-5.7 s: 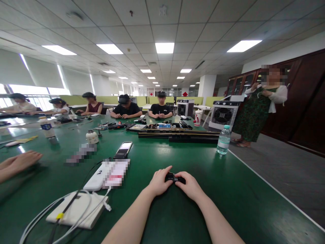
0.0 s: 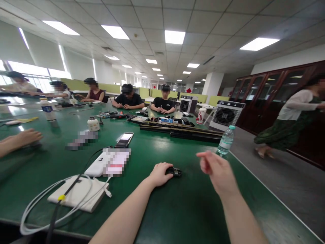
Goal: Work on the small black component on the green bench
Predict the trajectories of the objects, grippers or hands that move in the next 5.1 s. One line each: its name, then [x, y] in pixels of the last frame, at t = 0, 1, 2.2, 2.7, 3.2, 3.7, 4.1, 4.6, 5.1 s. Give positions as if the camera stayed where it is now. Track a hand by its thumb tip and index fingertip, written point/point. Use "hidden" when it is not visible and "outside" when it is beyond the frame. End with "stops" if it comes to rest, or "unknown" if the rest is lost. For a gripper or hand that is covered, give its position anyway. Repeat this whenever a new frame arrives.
tiny dark insert part: hidden [177, 174] [187, 163] [184, 164] [176, 170] stops
right hand: [192, 154]/[188, 153] [177, 177]/[175, 173] [187, 164]/[186, 162] [185, 165]/[185, 162] [177, 174]/[175, 170] [177, 177]/[174, 173] [178, 178]/[175, 170] [178, 176]/[175, 170] [176, 176]/[174, 172]

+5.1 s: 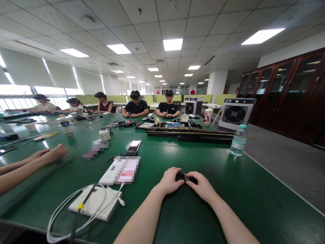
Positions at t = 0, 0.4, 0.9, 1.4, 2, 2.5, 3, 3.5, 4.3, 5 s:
tiny dark insert part: [187, 178] [187, 178] [187, 178] [190, 172] [196, 167] [196, 167] [193, 168] [188, 173] [187, 177] [187, 176]
right hand: [187, 182]/[185, 177] [188, 181]/[186, 178] [188, 181]/[186, 178] [191, 174]/[190, 171] [197, 168]/[196, 166] [198, 167]/[196, 166] [194, 169]/[194, 167] [190, 176]/[187, 172] [189, 184]/[186, 176] [189, 181]/[186, 175]

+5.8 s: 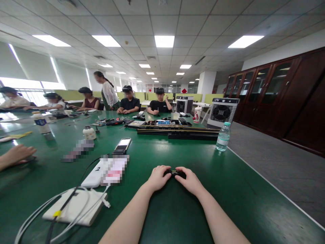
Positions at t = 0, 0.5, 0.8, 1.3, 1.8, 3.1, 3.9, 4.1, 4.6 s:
tiny dark insert part: [175, 171] [175, 172] [174, 175] [174, 175] [175, 172] [183, 163] [182, 163] [180, 165] [174, 170]
right hand: [177, 177]/[175, 169] [177, 178]/[175, 170] [176, 179]/[174, 173] [176, 179]/[174, 175] [176, 175]/[175, 171] [184, 164]/[184, 163] [182, 165]/[182, 162] [180, 167]/[180, 163] [177, 173]/[175, 169]

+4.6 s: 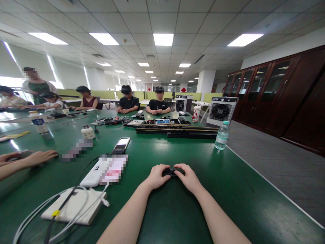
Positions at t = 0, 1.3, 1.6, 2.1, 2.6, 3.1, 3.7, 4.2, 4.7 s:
tiny dark insert part: [173, 169] [173, 171] [174, 171] [174, 170] [174, 171] [174, 173] [178, 166] [186, 161] [187, 161]
right hand: [176, 171]/[174, 167] [176, 177]/[173, 169] [177, 176]/[173, 169] [177, 175]/[174, 168] [177, 176]/[175, 167] [175, 177]/[173, 172] [179, 168]/[178, 166] [186, 162]/[186, 160] [188, 161]/[187, 159]

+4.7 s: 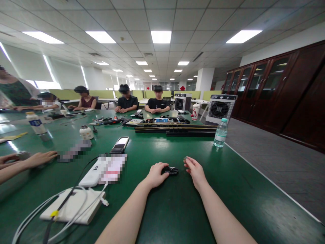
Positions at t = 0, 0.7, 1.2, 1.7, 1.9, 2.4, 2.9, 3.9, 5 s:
tiny dark insert part: [185, 159] [185, 159] [182, 159] [175, 164] [173, 167] [172, 172] stops
right hand: [186, 159]/[185, 157] [186, 159]/[186, 157] [183, 160]/[183, 158] [176, 166]/[175, 162] [175, 169]/[173, 165] [174, 176]/[171, 171] [176, 175]/[173, 167] [176, 173]/[173, 167] [173, 177]/[171, 172]

